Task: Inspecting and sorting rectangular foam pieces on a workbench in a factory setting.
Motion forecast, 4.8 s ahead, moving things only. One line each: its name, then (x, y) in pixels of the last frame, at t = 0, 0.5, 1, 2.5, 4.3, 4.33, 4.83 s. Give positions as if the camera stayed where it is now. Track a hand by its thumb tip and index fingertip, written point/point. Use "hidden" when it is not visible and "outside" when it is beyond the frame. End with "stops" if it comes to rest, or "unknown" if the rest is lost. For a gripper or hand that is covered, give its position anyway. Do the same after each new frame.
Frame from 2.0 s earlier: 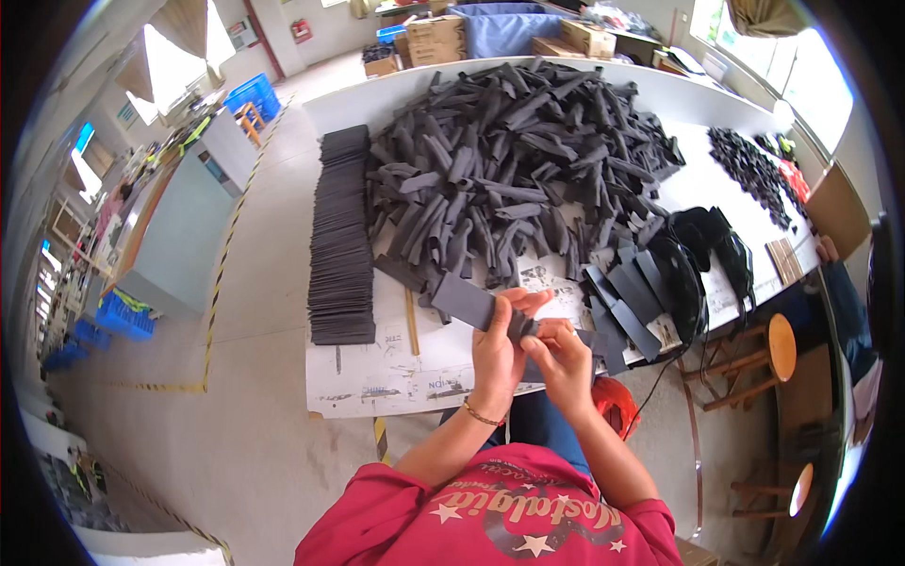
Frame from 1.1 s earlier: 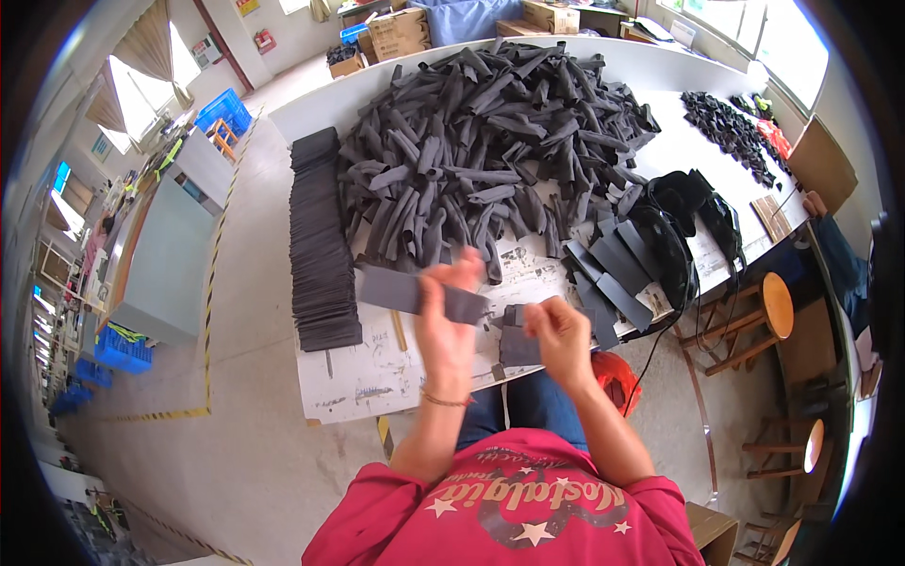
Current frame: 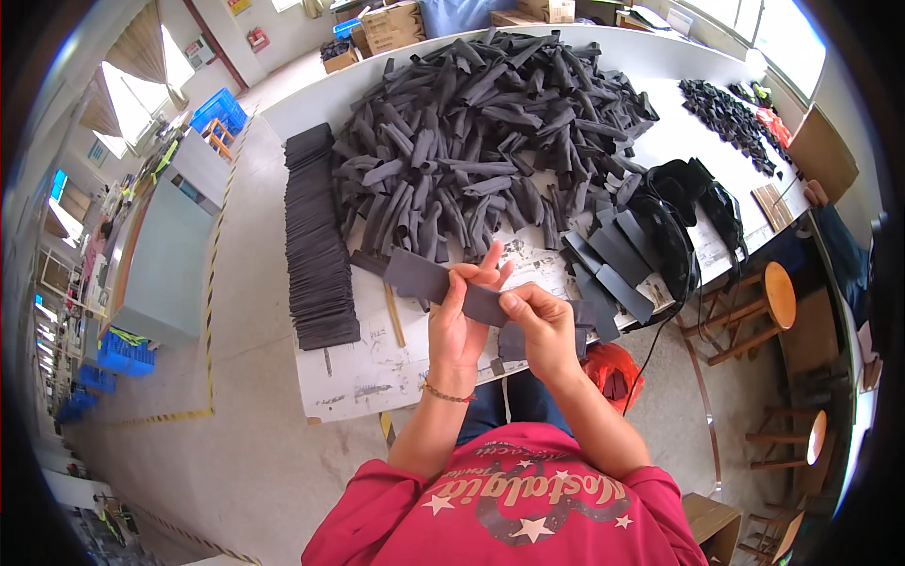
dark gray fabric sleeve with insert: (447, 289) (440, 279) (437, 287) (496, 297) (562, 306) stops
left hand: (449, 273)/(474, 269) (443, 262)/(467, 263) (445, 270)/(468, 265) (457, 283)/(463, 279) (447, 221)/(438, 218) (449, 222)/(440, 219) (450, 252)/(453, 253)
right hand: (506, 299)/(499, 302) (499, 316)/(494, 302) (495, 315)/(497, 319) (539, 301)/(540, 301) (611, 299)/(616, 284) stops

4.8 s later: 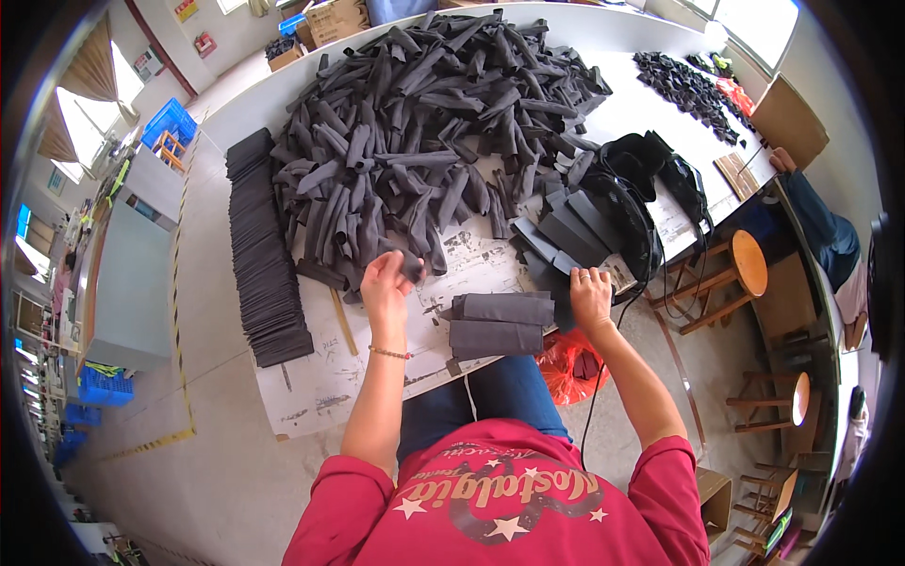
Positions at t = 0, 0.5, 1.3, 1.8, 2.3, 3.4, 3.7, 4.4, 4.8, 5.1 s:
dark gray fabric sleeve: (403, 262) (469, 277) (453, 347) (441, 341) (372, 315) (420, 309) (406, 290) (409, 298) stops
stiff dark rectangular strip: hidden (546, 249) (492, 337) (478, 331) (399, 288) (444, 282) (484, 288) (485, 303) stops
stiff dark rectangular strip: hidden hidden hidden (498, 328) (505, 280) (554, 259) stops
left hand: (394, 253)/(398, 254) (508, 301)/(497, 264) (483, 351)/(484, 308) (476, 353)/(468, 307) (419, 311)/(383, 263) (447, 304)/(443, 271) (395, 286)/(418, 284) (414, 295)/(420, 288) (424, 301)/(431, 287) (428, 301)/(432, 281)
right hand: (576, 283)/(578, 269) (565, 279)/(566, 267) (511, 333)/(493, 328) (515, 314)/(483, 328) (558, 275)/(551, 293) (467, 321)/(481, 302) (493, 316)/(507, 283) (505, 334)/(498, 307) (513, 317)/(503, 303) (515, 314)/(504, 300)

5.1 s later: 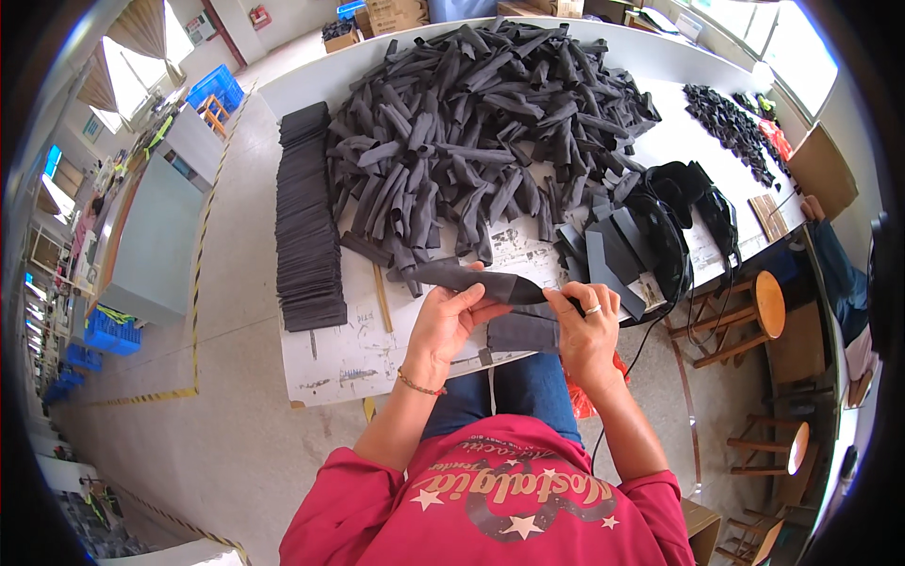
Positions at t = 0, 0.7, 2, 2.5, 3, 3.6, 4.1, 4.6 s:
dark gray fabric sleeve: (464, 280) (467, 276) (453, 279) (451, 281) (455, 287) stops
left hand: (478, 284)/(482, 267) (489, 289)/(488, 265) (482, 274)/(503, 276) (484, 269)/(498, 275) (470, 271)/(487, 267) (459, 271)/(479, 264) (463, 278)/(481, 269) (465, 276)/(488, 266)
right hand: (558, 308)/(552, 291) (542, 319)/(539, 296) (514, 315)/(517, 294) (519, 314)/(521, 303) (512, 329)/(521, 305) (512, 333)/(515, 325) (507, 332)/(509, 323) (514, 334)/(515, 313)

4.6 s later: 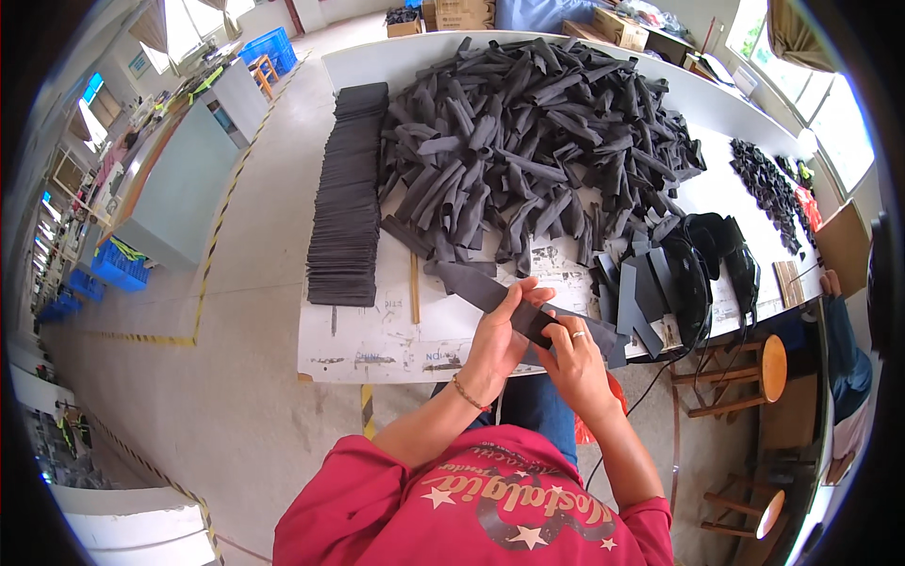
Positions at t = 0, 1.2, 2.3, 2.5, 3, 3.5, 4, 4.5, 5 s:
dark gray fabric sleeve: (495, 299) (498, 298) (496, 303) (497, 303) (520, 304) (531, 307) (554, 348) (547, 350) (547, 350)
stiff dark rectangular strip: (626, 299) (626, 299) (626, 299) (626, 299) (626, 299) (626, 299) (626, 299) (626, 299) (645, 281)
left hand: (509, 283)/(532, 278) (512, 287)/(535, 280) (501, 287)/(527, 278) (499, 285)/(524, 276) (482, 275)/(511, 266) (504, 291)/(509, 293) (523, 332)/(516, 328) (469, 231)/(461, 229) (469, 216)/(464, 219)
right hand: (544, 349)/(550, 329) (547, 337)/(552, 332) (547, 311)/(541, 323) (542, 320)/(538, 320) (551, 334)/(559, 322) (582, 324)/(574, 322) (591, 354)/(596, 354) (634, 321)/(640, 322) (638, 295)/(642, 289)

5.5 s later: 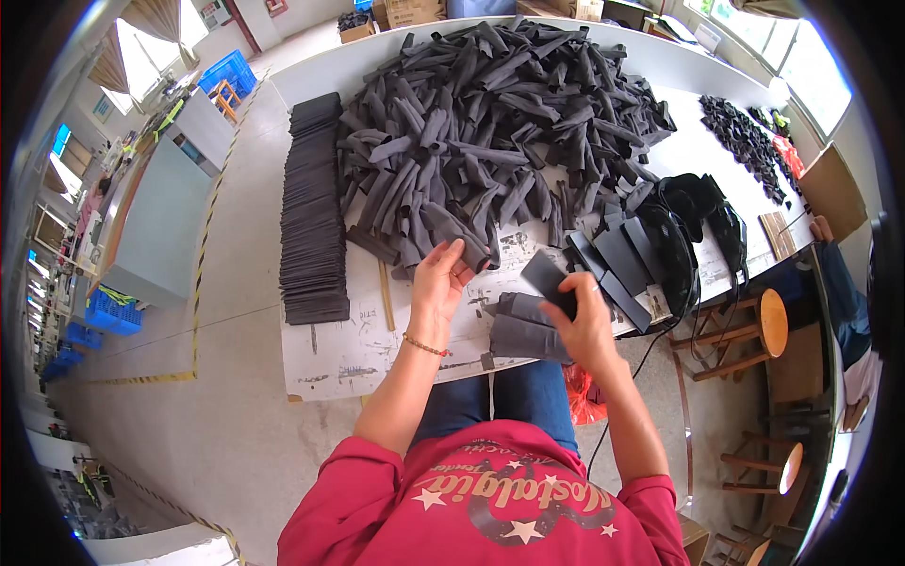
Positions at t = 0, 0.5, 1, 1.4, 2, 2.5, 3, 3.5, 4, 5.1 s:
stiff dark rectangular strip: (552, 282) (524, 295) (530, 288) (511, 311) hidden hidden hidden hidden hidden hidden
dark gray fabric sleeve: (458, 236) (467, 249) (481, 263) (454, 270) (449, 280) (462, 279) (468, 281) (469, 282) (464, 282) (452, 286)
left hand: (456, 241)/(463, 240) (469, 248)/(476, 244) (489, 264)/(491, 250) (493, 266)/(503, 252) (484, 273)/(496, 274) (459, 255)/(477, 242) (480, 269)/(500, 258) (482, 273)/(501, 262) (469, 269)/(496, 254) (454, 266)/(481, 254)
right hand: (549, 304)/(568, 284) (536, 311)/(541, 285) (549, 303)/(547, 284) (504, 318)/(515, 288) (498, 328)/(509, 305) (525, 324)/(532, 316) (517, 317)/(525, 311) (518, 315)/(522, 309) (506, 314)/(514, 306) (499, 319)/(500, 300)

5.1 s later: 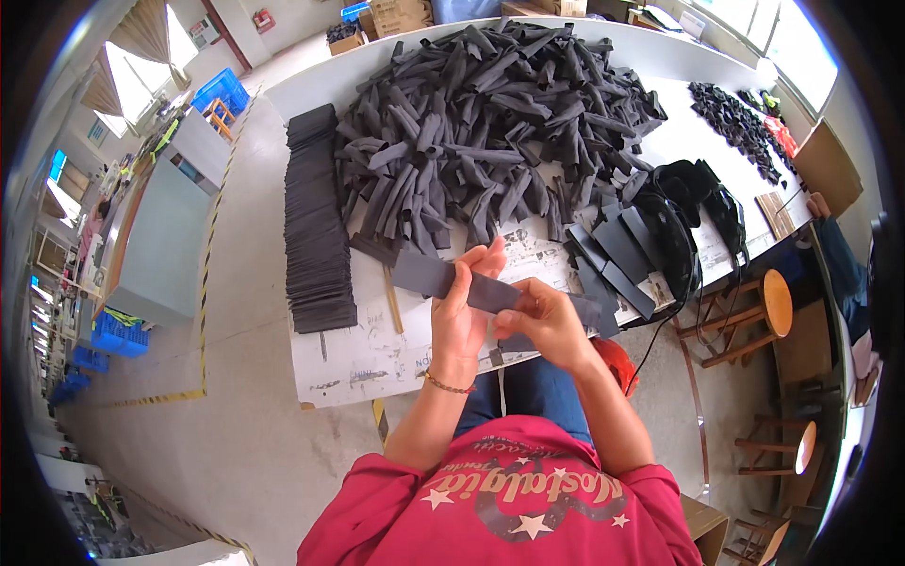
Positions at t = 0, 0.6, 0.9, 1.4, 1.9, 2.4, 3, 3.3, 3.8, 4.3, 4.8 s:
dark gray fabric sleeve: (455, 284) (454, 276) (433, 267) (474, 272) (506, 287) (554, 298) (562, 300) stops
dark gray fabric sleeve: hidden hidden hidden hidden hidden hidden hidden (462, 216) (470, 235) (475, 246) (466, 244)
stiff dark rectangular strip: hidden hidden hidden hidden hidden hidden (597, 284) (597, 284) (602, 280) (586, 277) (563, 286)
left hand: (455, 263)/(482, 250) (456, 253)/(477, 240) (430, 245)/(455, 228) (443, 266)/(450, 266) (465, 275)/(467, 280) (491, 282)/(498, 283) (458, 210)/(456, 207) (475, 224)/(466, 219) (479, 227)/(480, 232) (477, 239)/(482, 241) (483, 247)/(477, 244)
right hand: (504, 312)/(503, 295) (503, 303)/(510, 287) (513, 304)/(515, 280) (537, 301)/(523, 288) (549, 292)/(545, 286) (598, 290)/(595, 290) (620, 296)/(626, 289) (618, 296)/(621, 286) (625, 285)/(629, 279) (582, 292)/(601, 279) (553, 306)/(568, 269)

